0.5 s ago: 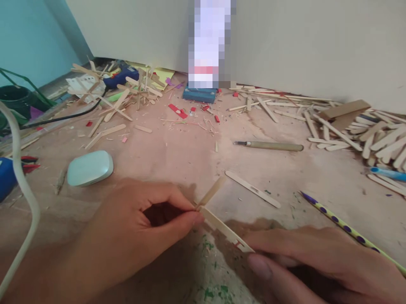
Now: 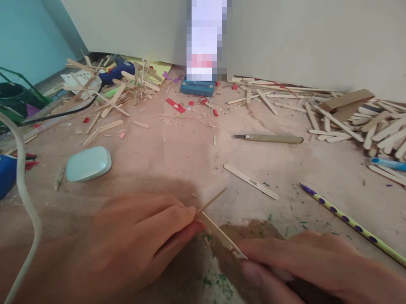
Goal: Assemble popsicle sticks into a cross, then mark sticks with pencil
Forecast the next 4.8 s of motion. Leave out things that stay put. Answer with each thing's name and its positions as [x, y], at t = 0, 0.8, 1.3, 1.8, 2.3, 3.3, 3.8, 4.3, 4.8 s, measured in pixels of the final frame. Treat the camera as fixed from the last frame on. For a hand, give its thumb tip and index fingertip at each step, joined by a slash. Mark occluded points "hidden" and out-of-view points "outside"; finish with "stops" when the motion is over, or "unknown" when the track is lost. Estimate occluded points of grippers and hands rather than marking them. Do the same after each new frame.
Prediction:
notched wooden popsicle stick: [204, 207] [208, 131] [218, 156] [208, 154] [210, 154] [212, 152] [218, 155] [214, 157] [212, 149]
slotted wooden popsicle stick: hidden [235, 145] [231, 168] [234, 171] [232, 173] [237, 173] [230, 175] [220, 173] [214, 165]
left hand: [205, 222]/[189, 231] [202, 139]/[210, 132] [213, 161]/[209, 177] [208, 159]/[203, 167] [203, 161]/[203, 168] [204, 166]/[200, 183] [205, 170]/[201, 189] [205, 168]/[198, 187] [205, 166]/[200, 179]

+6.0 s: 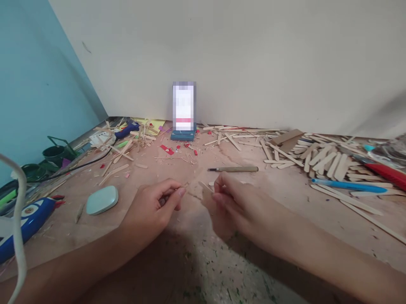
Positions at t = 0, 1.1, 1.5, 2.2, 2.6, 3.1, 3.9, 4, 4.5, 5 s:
notched wooden popsicle stick: [185, 186] [189, 186] [187, 189] [193, 190] [196, 191] [182, 178] [197, 196] [198, 196] [201, 247] [179, 189]
slotted wooden popsicle stick: [210, 190] [199, 201] [196, 202] [192, 194] [192, 191] [209, 193] [202, 196] stops
left hand: [184, 190]/[184, 202] [183, 197]/[183, 210] [184, 198]/[182, 212] unknown
right hand: [215, 198]/[219, 207] [197, 207]/[206, 230] [196, 206]/[206, 225] [189, 201]/[188, 222] [189, 198]/[187, 218] [204, 200]/[225, 218] [211, 188]/[220, 211] [214, 185]/[222, 211] [228, 183]/[223, 183] [231, 185]/[236, 191]

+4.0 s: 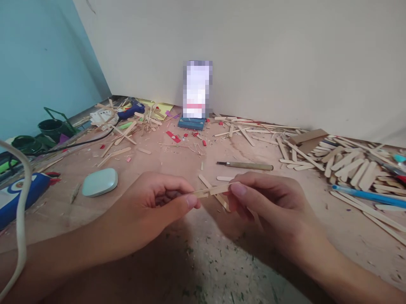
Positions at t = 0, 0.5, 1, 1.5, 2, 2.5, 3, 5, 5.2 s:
notched wooden popsicle stick: [209, 192] [206, 246] [186, 181] [187, 177] [188, 176] [188, 179] [187, 176] hidden hidden
slotted wooden popsicle stick: [231, 179] [237, 179] [236, 180] [204, 196] [202, 198] [202, 198] [193, 198] [186, 195] [187, 192]
left hand: [198, 197]/[197, 215] [194, 245]/[184, 263] [180, 188]/[180, 198] [178, 183]/[179, 194] [177, 184]/[179, 195] [179, 189]/[177, 201] [177, 186]/[181, 193] unknown
right hand: [230, 181]/[236, 212] [240, 180]/[233, 179] [244, 182]/[248, 190] [204, 207]/[214, 233] [202, 209]/[216, 238] [204, 205]/[214, 238] [204, 212]/[218, 238] [196, 206]/[203, 243] [195, 203]/[200, 242]

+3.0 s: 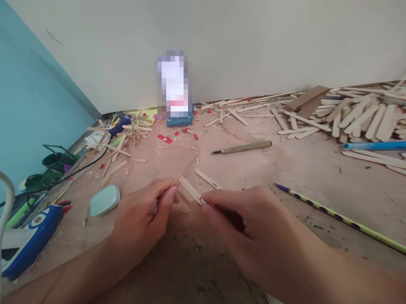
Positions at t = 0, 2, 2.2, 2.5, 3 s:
slotted wooden popsicle stick: [195, 194] [188, 194] [189, 190] [188, 206] [242, 163]
right hand: [199, 207]/[218, 231] [192, 203]/[205, 239] [191, 201]/[202, 238] [192, 219]/[210, 256] [247, 166]/[249, 165]

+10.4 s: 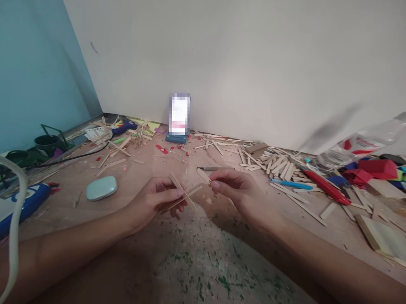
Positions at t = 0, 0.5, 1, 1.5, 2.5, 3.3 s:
notched wooden popsicle stick: [184, 198] [187, 200] [190, 203] [185, 201] [189, 207] [190, 200]
slotted wooden popsicle stick: [208, 179] [208, 192] [210, 198] [203, 197] [204, 199] [229, 212]
slotted wooden popsicle stick: [183, 192] [184, 195] [186, 197] [183, 195] [186, 202] [195, 198]
left hand: [188, 192]/[185, 197] [189, 195]/[186, 199] [190, 196]/[188, 201] [189, 193]/[186, 197] [191, 198]/[187, 205] [199, 219]/[193, 199]
right hand: [208, 181]/[207, 181] [208, 192]/[206, 194] [212, 196]/[208, 196] [205, 197]/[203, 202] [210, 195]/[198, 199] [203, 201]/[202, 205]

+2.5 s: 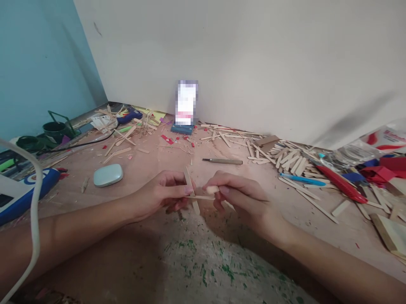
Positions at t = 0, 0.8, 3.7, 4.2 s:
slotted wooden popsicle stick: [213, 189] [235, 203] [208, 185] [207, 190]
slotted wooden popsicle stick: [192, 192] [201, 189] hidden hidden
left hand: [198, 187]/[194, 195] [206, 209]/[199, 190] unknown
right hand: [218, 185]/[205, 189] [210, 192]/[209, 196] [211, 184]/[209, 187] [209, 190]/[205, 192]

